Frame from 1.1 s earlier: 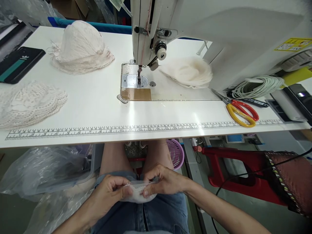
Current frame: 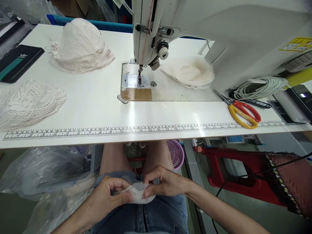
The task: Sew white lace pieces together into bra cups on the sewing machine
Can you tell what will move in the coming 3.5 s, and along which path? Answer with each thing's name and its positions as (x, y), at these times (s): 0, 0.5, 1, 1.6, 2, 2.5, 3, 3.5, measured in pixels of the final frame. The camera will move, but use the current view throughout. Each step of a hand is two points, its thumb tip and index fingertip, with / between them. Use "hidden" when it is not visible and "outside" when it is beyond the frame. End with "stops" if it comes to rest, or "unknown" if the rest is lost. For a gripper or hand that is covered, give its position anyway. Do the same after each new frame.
white lace and mesh cup piece: (138, 192) (135, 191) (135, 191) (135, 187) (136, 190) (134, 192) (136, 191) (136, 188)
left hand: (138, 195)/(136, 199) (136, 193)/(133, 196) (135, 188)/(132, 195) (136, 183)/(137, 184) (134, 189)/(137, 189) (137, 189)/(138, 193) (137, 189)/(135, 196) (136, 186)/(136, 193)
right hand: (146, 200)/(145, 197) (142, 202)/(145, 197) (143, 205)/(145, 197) (140, 193)/(147, 189) (141, 200)/(147, 193) (137, 199)/(140, 194) (139, 202)/(140, 194) (138, 199)/(140, 191)

